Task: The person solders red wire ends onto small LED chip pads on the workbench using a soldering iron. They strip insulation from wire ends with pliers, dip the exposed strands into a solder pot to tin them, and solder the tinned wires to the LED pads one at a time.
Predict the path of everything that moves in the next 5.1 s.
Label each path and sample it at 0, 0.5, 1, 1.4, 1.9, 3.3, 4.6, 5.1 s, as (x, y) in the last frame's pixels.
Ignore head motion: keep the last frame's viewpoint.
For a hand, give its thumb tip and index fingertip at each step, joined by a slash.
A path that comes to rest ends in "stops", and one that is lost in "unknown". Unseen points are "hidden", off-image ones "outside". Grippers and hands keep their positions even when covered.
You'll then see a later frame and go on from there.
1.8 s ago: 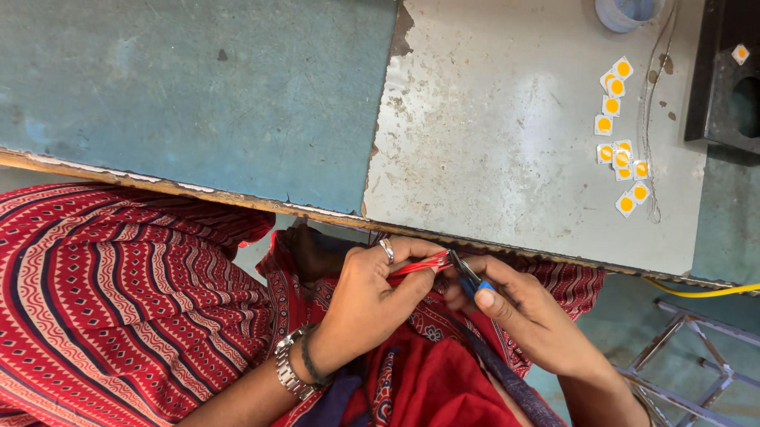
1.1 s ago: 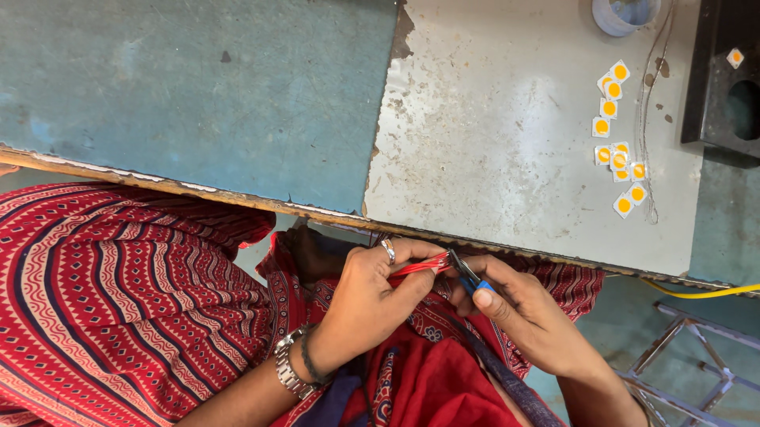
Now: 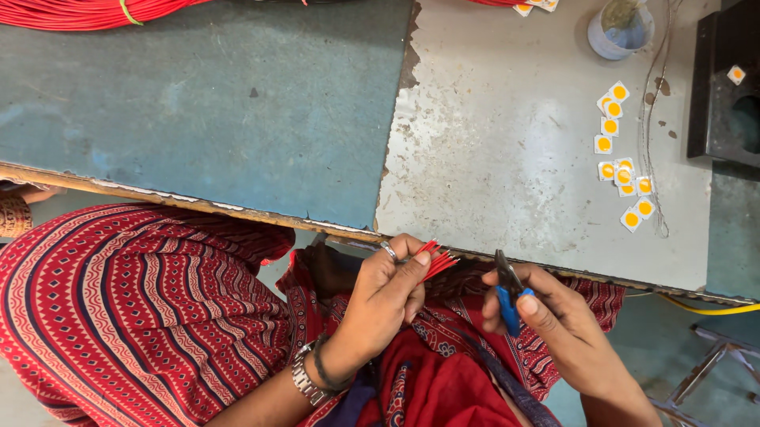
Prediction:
blue-handled wire cutters: (511, 293) (478, 297) (475, 285) (478, 288) stops
small bunch of red wires: (435, 263) (438, 271) (441, 267) (444, 269) stops
left hand: (424, 254)/(427, 269) (428, 265)/(435, 248) (434, 266)/(438, 261) (438, 265)/(440, 265) (437, 266)/(448, 262) (437, 269)/(446, 262) (443, 270)/(449, 265) (442, 266)/(449, 269)
right hand: (521, 299)/(490, 282) (487, 308)/(463, 293) (482, 295)/(461, 286) (485, 297)/(462, 286) (482, 297)/(462, 285) (482, 296)/(460, 286) (488, 297)/(466, 284) (485, 298)/(466, 281)

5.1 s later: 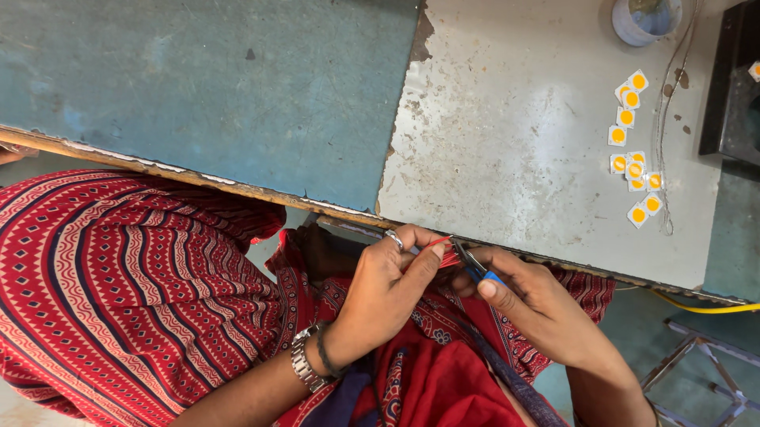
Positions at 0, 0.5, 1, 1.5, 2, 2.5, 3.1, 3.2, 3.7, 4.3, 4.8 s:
blue-handled wire cutters: (477, 272) (481, 274) (471, 279) (470, 277) (476, 276) (532, 277) (527, 283) (522, 285) (512, 286) (471, 291) (470, 289)
small bunch of red wires: (445, 253) (444, 253) (426, 254) (425, 253) (429, 254) (444, 252) (442, 253) (440, 251) (436, 244) (422, 252) (423, 258)
right hand: (480, 285)/(461, 267) (488, 285)/(466, 264) (480, 287)/(450, 274) (475, 285)/(450, 273) (477, 284)/(456, 274) (549, 287)/(507, 265) (545, 296)/(505, 274) (542, 296)/(502, 275) (527, 294)/(490, 275) (481, 298)/(449, 283) (481, 297)/(452, 284)

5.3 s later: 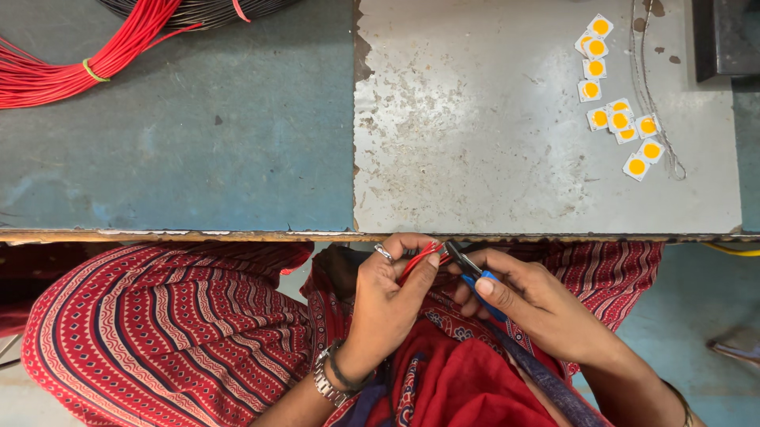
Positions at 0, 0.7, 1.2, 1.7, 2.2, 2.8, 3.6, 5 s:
blue-handled wire cutters: (475, 276) (501, 270) (510, 270) (326, 95) (334, 83) stops
small bunch of red wires: (419, 257) (425, 252) (429, 252) (453, 248) (505, 300) (559, 290) (624, 252) (662, 268)
left hand: (432, 259)/(435, 248) (429, 256)/(435, 243) (437, 256)/(445, 258) (441, 262)/(466, 269) (494, 304)/(496, 316) (551, 300)/(548, 297) (608, 268)/(608, 281) (645, 284)/(646, 274)
right hand: (481, 283)/(456, 275) (512, 274)/(479, 261) (526, 272)/(492, 253) (327, 123)/(312, 84) (586, 291)/(551, 273) (569, 292)/(547, 280) (613, 262)/(633, 222) (686, 273)/(726, 229)

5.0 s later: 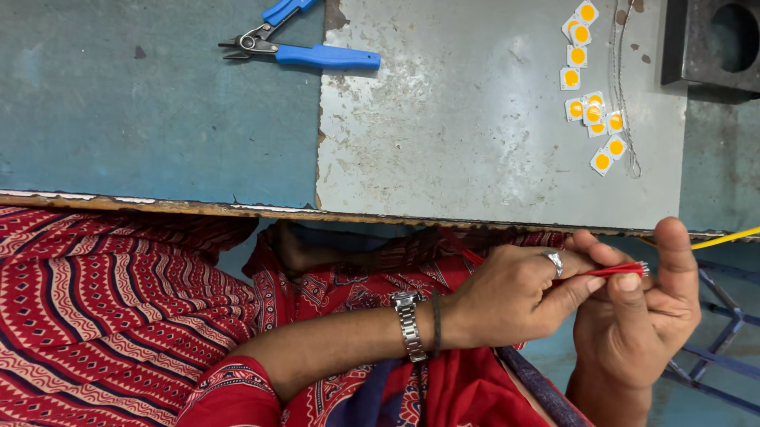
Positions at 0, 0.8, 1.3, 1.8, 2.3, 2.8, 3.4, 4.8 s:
small bunch of red wires: (606, 272) (616, 277) (617, 289) (621, 304) (635, 306) (617, 295) (588, 275) (619, 291)
left hand: (592, 288)/(593, 277) (598, 295)/(598, 283) (603, 302)/(599, 298) (603, 315)/(595, 301) (611, 319)/(607, 306) (593, 312)/(593, 302) (586, 288)/(582, 292) (595, 305)/(590, 300)
right hand: (624, 278)/(662, 239) (629, 289)/(608, 273) (633, 297)/(610, 284) (639, 312)/(620, 295) (645, 310)/(639, 296) (625, 301)/(654, 280) (612, 274)/(622, 270) (614, 295)/(605, 282)

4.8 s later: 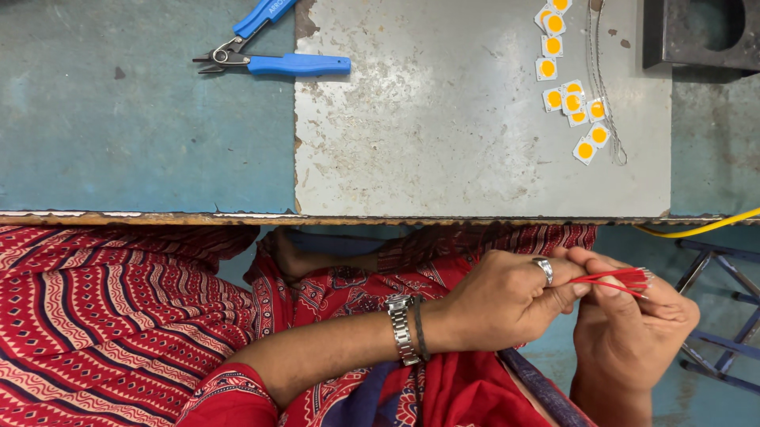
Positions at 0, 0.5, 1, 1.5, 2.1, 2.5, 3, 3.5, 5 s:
small bunch of red wires: (608, 279) (605, 277) (616, 280) (543, 233) (347, 313) (39, 113) (90, 116) (118, 121) (150, 130)
small blue cup of flux: hidden hidden hidden outside outside (436, 34) (388, 90) (380, 105) (372, 117)
left hand: (582, 294)/(578, 289) (587, 292)/(580, 298) (592, 300)/(594, 286) (539, 238)/(533, 246) (313, 236)/(329, 280) (253, 90)/(248, 122) (284, 123)/(274, 149) (303, 134)/(294, 158) (340, 137)/(322, 164)
right hand: (605, 284)/(595, 271) (618, 278)/(632, 256) (622, 277)/(637, 270) (563, 212)/(562, 206) outside (420, 103)/outside (378, 144)/(446, 15) (379, 154)/(436, 33) (380, 169)/(430, 55)

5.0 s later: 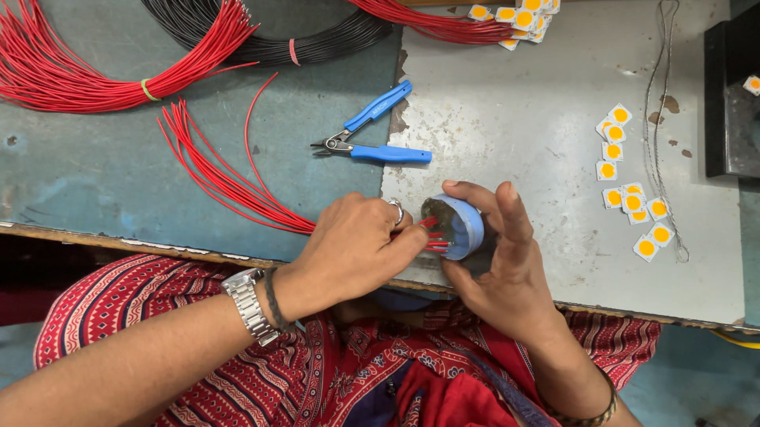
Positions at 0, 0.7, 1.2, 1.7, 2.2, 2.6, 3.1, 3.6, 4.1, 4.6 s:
small bunch of red wires: (267, 211) (270, 209) (266, 206) (268, 207) (262, 198) stops
small blue cup of flux: (452, 227) (449, 232) (474, 213) (461, 224) (457, 226) (454, 229) (451, 233) (459, 224) (452, 233) (467, 216)
left hand: (416, 229)/(394, 246) (419, 234)/(393, 249) (405, 236)/(382, 251) (410, 236)/(389, 251) (412, 239)/(380, 245) (411, 238)/(374, 249) (421, 237)/(384, 248) (418, 236)/(382, 248) (416, 238)/(380, 249) (407, 237)/(377, 252)
right hand: (445, 256)/(510, 187) (443, 256)/(503, 198) (453, 239)/(553, 167) (448, 251)/(534, 181) (447, 249)/(532, 184) (446, 251)/(528, 185) (446, 256)/(528, 189) (450, 251)/(546, 173) (445, 257)/(538, 185) (449, 245)/(556, 166)

